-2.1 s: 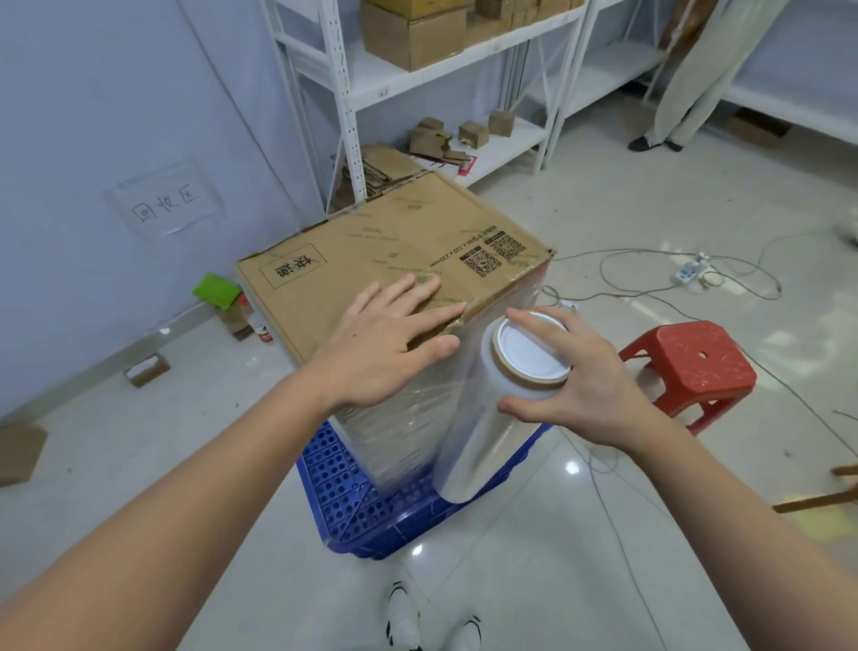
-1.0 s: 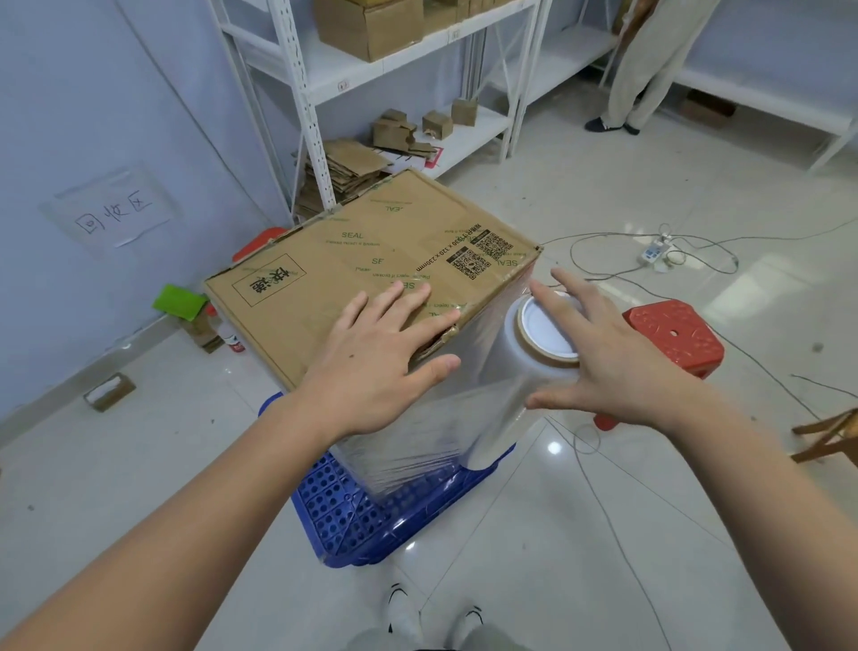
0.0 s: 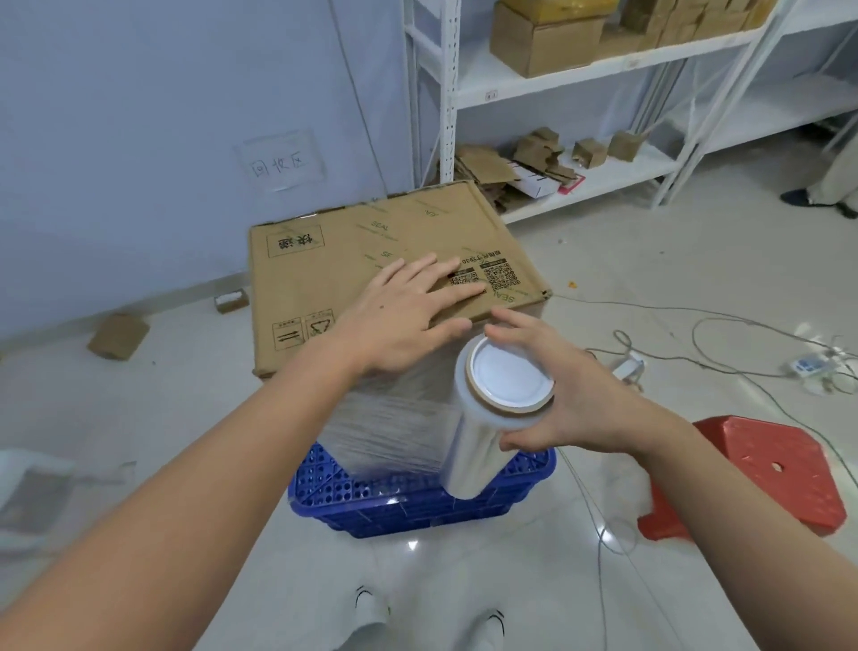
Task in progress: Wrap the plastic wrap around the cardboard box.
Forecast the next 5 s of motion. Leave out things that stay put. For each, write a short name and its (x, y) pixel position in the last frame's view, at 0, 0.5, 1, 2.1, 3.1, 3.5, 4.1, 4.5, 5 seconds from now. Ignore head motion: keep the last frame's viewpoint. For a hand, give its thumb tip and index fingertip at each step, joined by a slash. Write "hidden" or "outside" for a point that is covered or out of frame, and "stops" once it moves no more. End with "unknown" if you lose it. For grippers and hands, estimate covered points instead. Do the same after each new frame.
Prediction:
roll of clear plastic wrap: (491, 413) (489, 415) (498, 425) (510, 408) (561, 404) (571, 394) (581, 357) (581, 353) (591, 359)
left hand: (468, 317)/(484, 277) (466, 316)/(484, 278) (467, 315)/(483, 278) (466, 317)/(483, 279) (503, 273)/(492, 251) (500, 275)/(496, 247) (503, 276)/(497, 247) (502, 277)/(497, 249) (556, 259)/(507, 232)
right hand: (501, 442)/(485, 328) (498, 442)/(509, 331) (508, 463)/(505, 342) (556, 422)/(519, 321) (603, 425)/(546, 328) (614, 421)/(555, 318) (600, 352)/(576, 258) (598, 355)/(568, 259) (628, 371)/(563, 281)

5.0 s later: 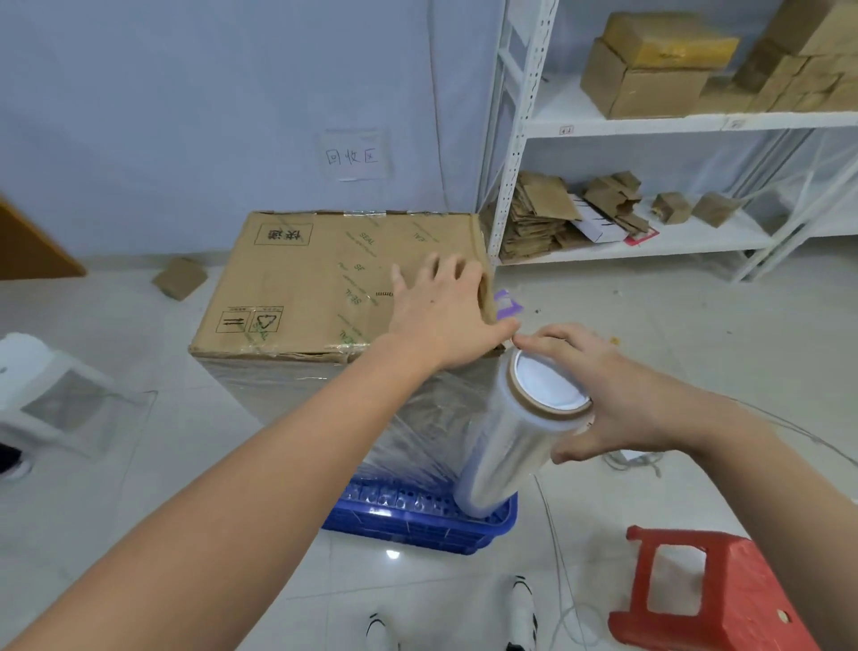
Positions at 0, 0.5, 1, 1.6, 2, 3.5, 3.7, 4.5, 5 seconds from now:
roll of clear plastic wrap: (520, 430) (555, 409) (568, 388) (542, 338) (545, 342) (565, 301) (563, 297) (541, 279) (543, 276)
left hand: (519, 315)/(484, 273) (504, 316)/(499, 268) (505, 319)/(495, 270) (502, 313)/(480, 253) (505, 310)/(478, 251) (494, 280)/(468, 246) stops
right hand: (556, 455)/(516, 340) (575, 440)/(531, 341) (585, 414)/(549, 316) (537, 330)/(526, 247) (553, 342)/(516, 261) (576, 298)/(528, 242) (574, 289)/(528, 231) (549, 269)/(506, 209) (571, 273)/(513, 223)

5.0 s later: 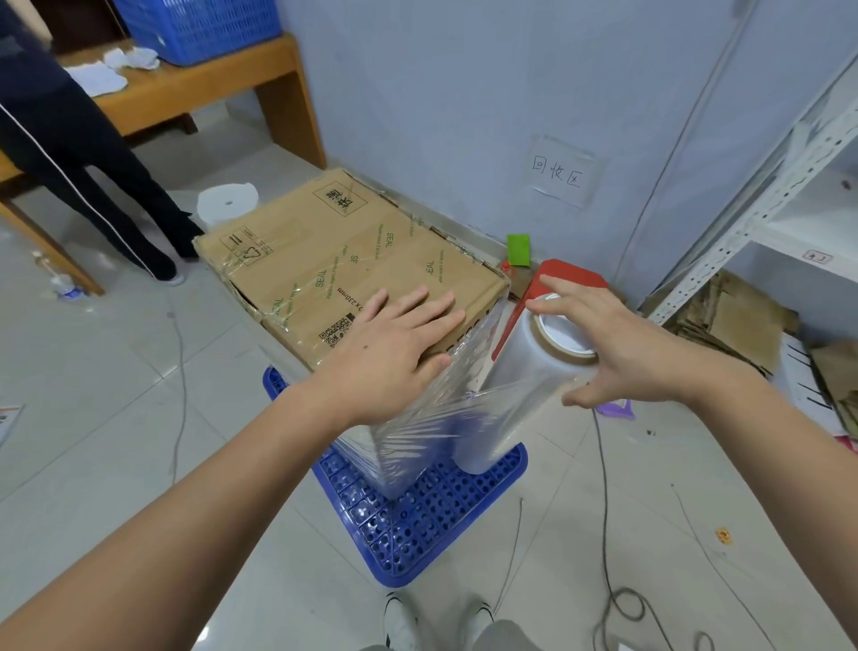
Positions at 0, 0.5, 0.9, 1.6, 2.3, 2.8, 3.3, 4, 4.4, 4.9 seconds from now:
roll of clear plastic wrap: (526, 383) (543, 376) (561, 371) (574, 359) (559, 338) (549, 331) (561, 323) (572, 298) (555, 274) (525, 267)
left hand: (450, 347)/(465, 300) (463, 340)/(443, 276) (484, 292)/(445, 266) (477, 284)/(456, 255) (477, 285)/(458, 255) (475, 282)/(456, 251) (479, 281)/(449, 248) (504, 258)/(451, 220) (498, 259)/(450, 222) (489, 252)/(453, 235)
right hand: (566, 403)/(528, 306) (578, 384)/(530, 297) (585, 382)/(533, 306) (587, 372)/(551, 284) (573, 338)/(531, 268) (586, 323)/(537, 247) (596, 327)/(542, 257) (587, 309)/(537, 247) (565, 283)/(514, 220) (528, 269)/(480, 205)

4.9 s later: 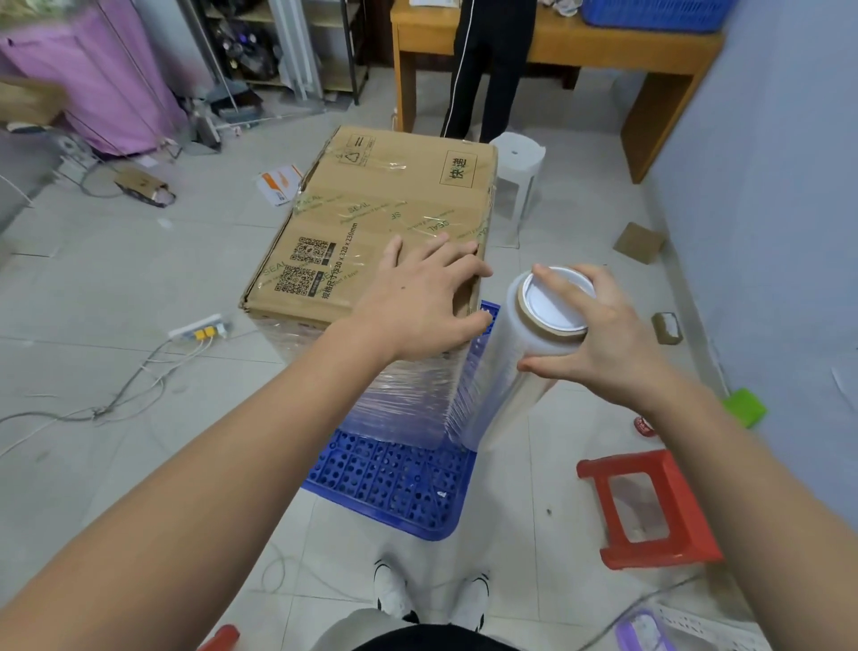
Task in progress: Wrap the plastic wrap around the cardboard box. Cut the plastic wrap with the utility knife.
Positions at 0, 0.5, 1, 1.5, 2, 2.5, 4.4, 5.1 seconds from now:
roll of clear plastic wrap: (520, 360) (516, 363) (508, 357) (520, 352) (554, 339) (553, 341) (536, 315) (541, 328)
left hand: (490, 308)/(489, 268) (479, 308)/(486, 268) (468, 321)/(478, 281) (475, 315)/(477, 248) (500, 277)/(480, 249) (543, 257)/(488, 222) (536, 253)/(491, 220) (542, 249)/(487, 218)
right hand: (521, 365)/(537, 264) (549, 366)/(543, 266) (530, 361)/(523, 265) (543, 367)/(510, 270) (562, 358)/(507, 253) (571, 361)/(526, 234) (477, 366)/(474, 362) (574, 281)/(580, 272)

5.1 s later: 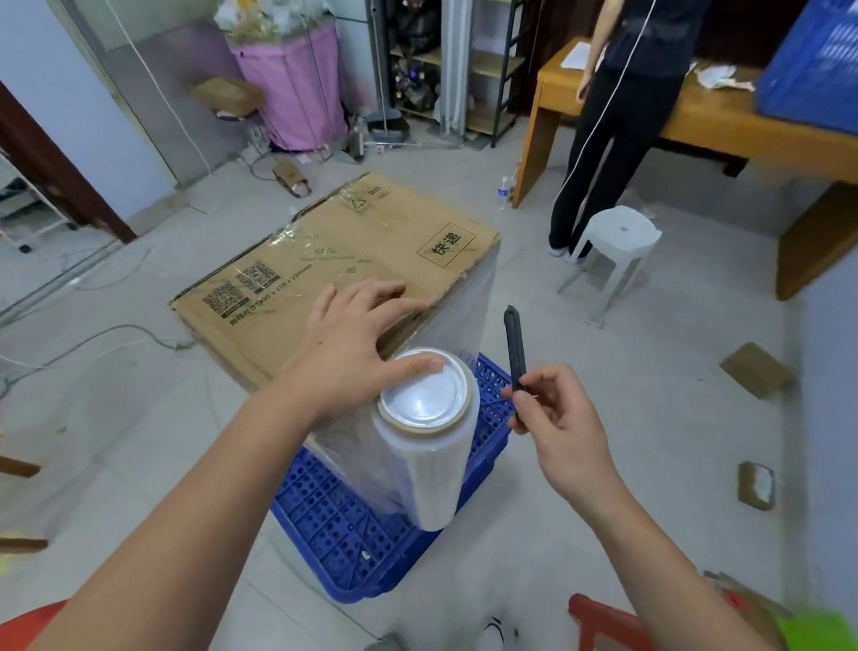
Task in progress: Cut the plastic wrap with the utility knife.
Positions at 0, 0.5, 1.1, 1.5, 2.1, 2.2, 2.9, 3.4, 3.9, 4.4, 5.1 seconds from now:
roll of clear plastic wrap: (428, 439) (408, 450) (395, 459) (382, 464) (396, 460) (401, 458) (419, 443) (417, 445) (416, 454) (419, 463) (414, 467)
black utility knife: (516, 354) (473, 347) (457, 355) (470, 354) (513, 329) (526, 323) (528, 300) (465, 490) (429, 474) (436, 480) (424, 461)
left hand: (445, 353)/(431, 298) (433, 354)/(436, 336) (428, 355)/(440, 345) (404, 426)/(447, 366) (421, 443)/(427, 370) (426, 441)/(427, 371) (427, 412)/(414, 370) (433, 402)/(413, 363) (437, 406)/(412, 362) (439, 402)/(414, 364) (437, 414)/(412, 368)
right hand: (517, 397)/(521, 390) (486, 400)/(479, 355) (462, 403)/(451, 377) (473, 397)/(470, 419) (491, 357)/(472, 366) (505, 353)/(487, 366) (510, 335)/(495, 347) (446, 517)/(452, 507) (424, 508)/(432, 500) (432, 509)/(436, 503) (417, 493)/(423, 492)

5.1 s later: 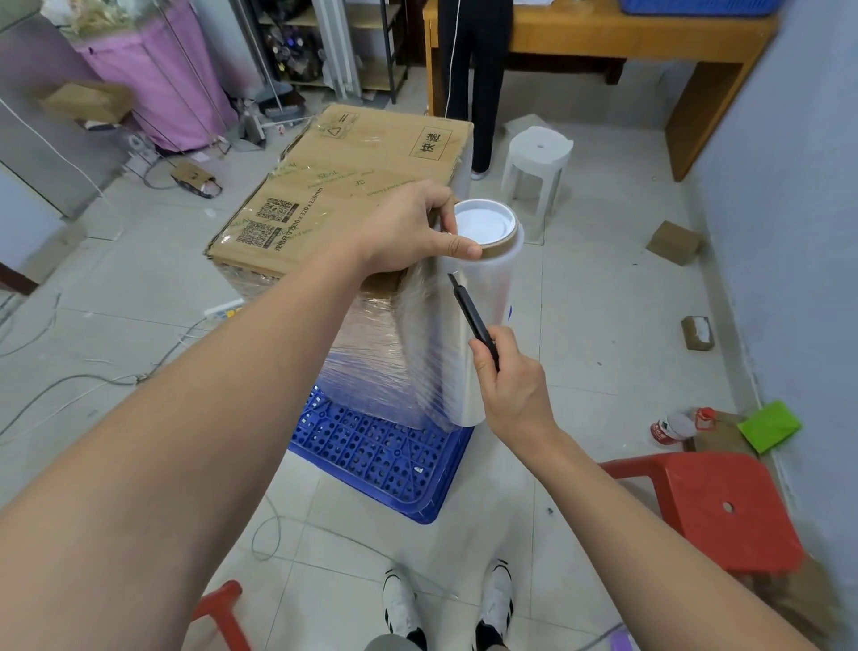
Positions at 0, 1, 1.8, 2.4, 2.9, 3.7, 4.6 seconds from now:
black utility knife: (475, 319) (471, 320) (465, 299) (475, 318) (482, 329) (468, 334) (475, 332)
left hand: (487, 257)/(448, 238) (495, 253)/(452, 237) (494, 253)/(451, 238) (488, 253)/(451, 236) (487, 252)/(450, 233) (486, 254)/(450, 236) (504, 247)/(456, 237)
right hand: (478, 343)/(480, 346) (472, 344)/(474, 343) (474, 319)/(475, 320) (482, 341)/(479, 337) (495, 349)/(493, 334) (478, 354)/(477, 348) (482, 354)/(482, 349)

